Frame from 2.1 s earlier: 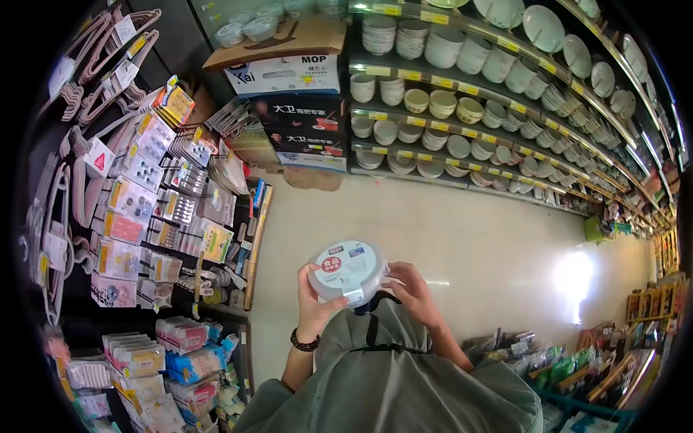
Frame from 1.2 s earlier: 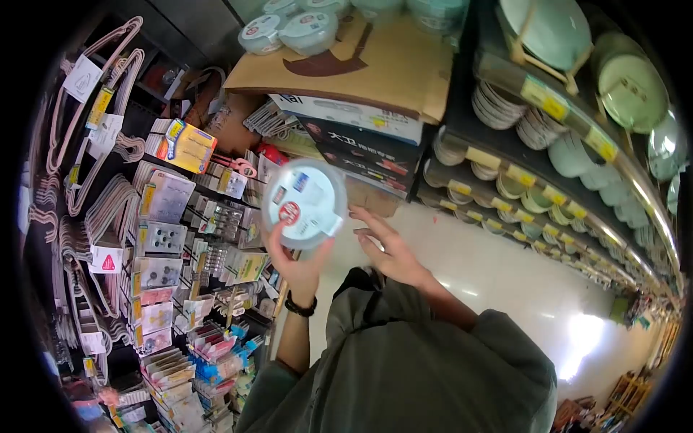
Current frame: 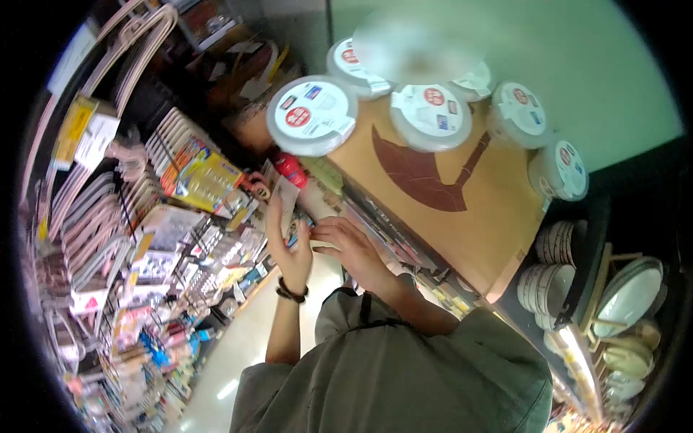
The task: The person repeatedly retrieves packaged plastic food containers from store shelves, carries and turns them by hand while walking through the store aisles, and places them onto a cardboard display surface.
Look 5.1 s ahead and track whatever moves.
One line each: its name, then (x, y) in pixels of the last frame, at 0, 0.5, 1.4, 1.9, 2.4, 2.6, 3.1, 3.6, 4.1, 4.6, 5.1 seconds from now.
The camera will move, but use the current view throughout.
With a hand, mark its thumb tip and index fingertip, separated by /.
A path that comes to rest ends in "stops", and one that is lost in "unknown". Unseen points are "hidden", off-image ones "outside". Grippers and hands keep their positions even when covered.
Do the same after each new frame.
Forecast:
left hand: (299, 223)/(279, 201) (293, 351)/(287, 344) outside outside outside outside outside outside outside outside outside
right hand: (333, 233)/(319, 225) (319, 282)/(310, 287) (208, 396)/(211, 398) outside/(202, 432) outside outside outside outside outside outside outside

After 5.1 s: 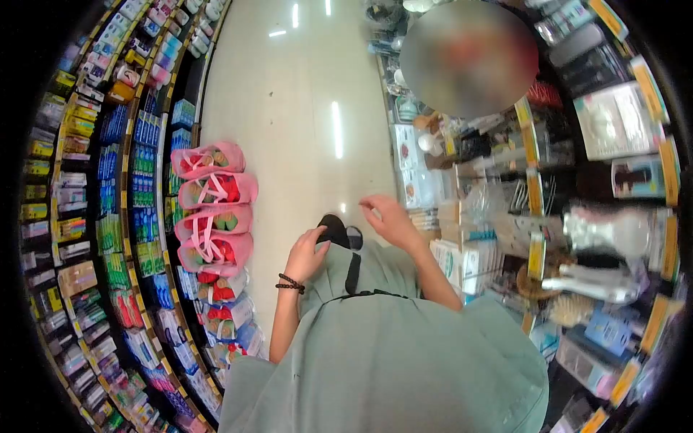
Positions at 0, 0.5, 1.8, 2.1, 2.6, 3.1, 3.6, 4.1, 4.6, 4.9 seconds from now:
left hand: (327, 243)/(324, 229) (310, 79)/(309, 75) outside outside outside outside outside outside outside outside
right hand: (366, 210)/(364, 203) (355, 68)/(355, 68) outside outside outside outside outside outside outside outside

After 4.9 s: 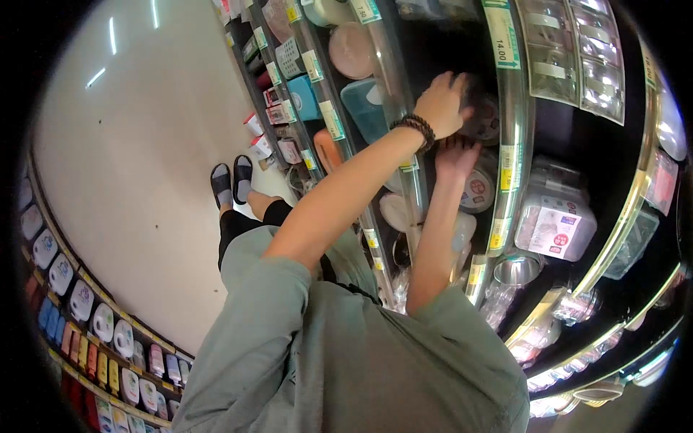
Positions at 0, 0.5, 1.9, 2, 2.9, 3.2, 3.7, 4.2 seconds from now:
round clear lidded food container: (463, 97) (420, 105) (106, 416) (122, 425) outside outside outside outside
left hand: (467, 109)/(461, 75) (387, 126)/(371, 78) (126, 431)/(130, 429) outside/(145, 430) (257, 432)/(248, 426) outside outside/(307, 430) outside/(339, 429)
right hand: (477, 136)/(466, 125) (414, 161)/(426, 138) (87, 402)/(85, 382) (105, 417)/(98, 399) outside outside outside outside

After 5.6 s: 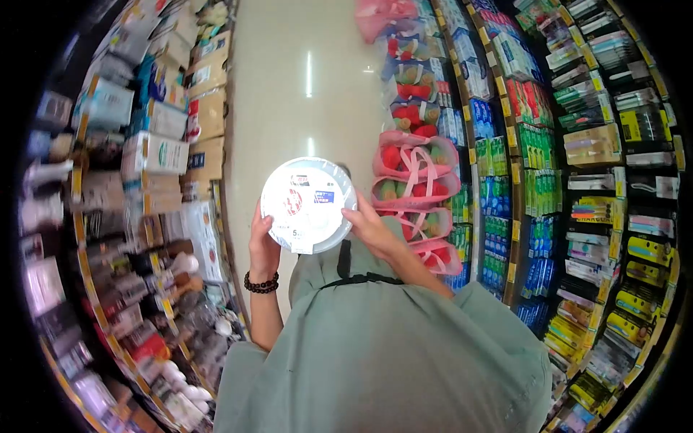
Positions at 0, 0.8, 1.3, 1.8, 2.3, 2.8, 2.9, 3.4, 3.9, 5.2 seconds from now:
round clear lidded food container: (309, 205) outside outside outside outside outside outside outside hidden hidden
left hand: (268, 217)/(277, 193) outside outside outside outside unknown
right hand: (340, 211)/(339, 187) outside outside outside outside outside outside outside unknown

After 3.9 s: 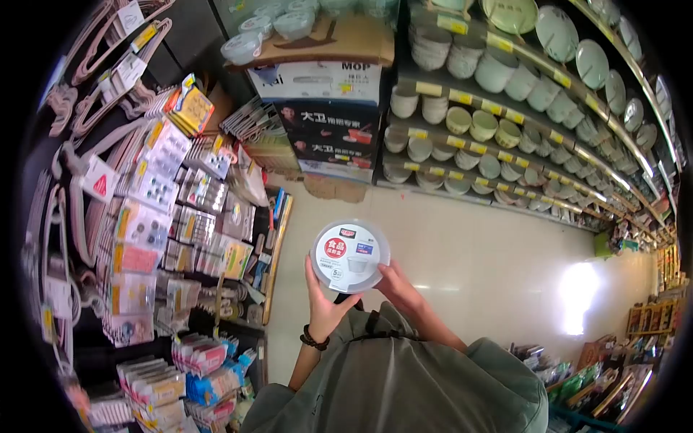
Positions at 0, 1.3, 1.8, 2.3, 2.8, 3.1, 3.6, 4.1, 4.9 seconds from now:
round clear lidded food container: (241, 48) (241, 48) (242, 46) (244, 12) (267, 2) (267, 2) (267, 2) hidden hidden
round clear lidded food container: (350, 255) outside outside outside outside outside outside hidden hidden
left hand: (361, 294)/(306, 256) (305, 1)/outside (257, 42)/(245, 27) (252, 10)/outside (261, 5)/outside (246, 73)/(241, 69) (261, 203)/(253, 207) (270, 363)/(267, 371) outside
right hand: (377, 263)/(368, 247) (322, 32)/(318, 27) (301, 35)/(298, 34) (252, 19)/(262, 8) (259, 26)/(256, 22) (248, 63)/(243, 61) (230, 177)/(225, 183) (245, 325)/(249, 331) outside

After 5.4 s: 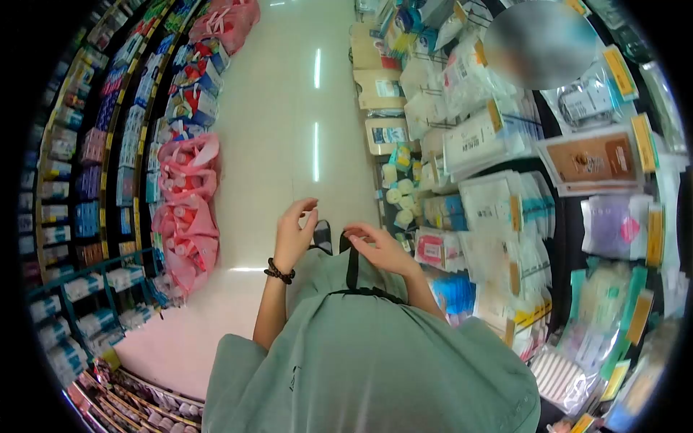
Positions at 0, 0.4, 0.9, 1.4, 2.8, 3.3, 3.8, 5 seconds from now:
left hand: (316, 210)/(315, 200) (341, 119)/(340, 113) (339, 11)/(339, 9) outside outside outside outside outside
right hand: (352, 240)/(346, 230) (352, 100)/(346, 101) outside outside outside outside outside outside

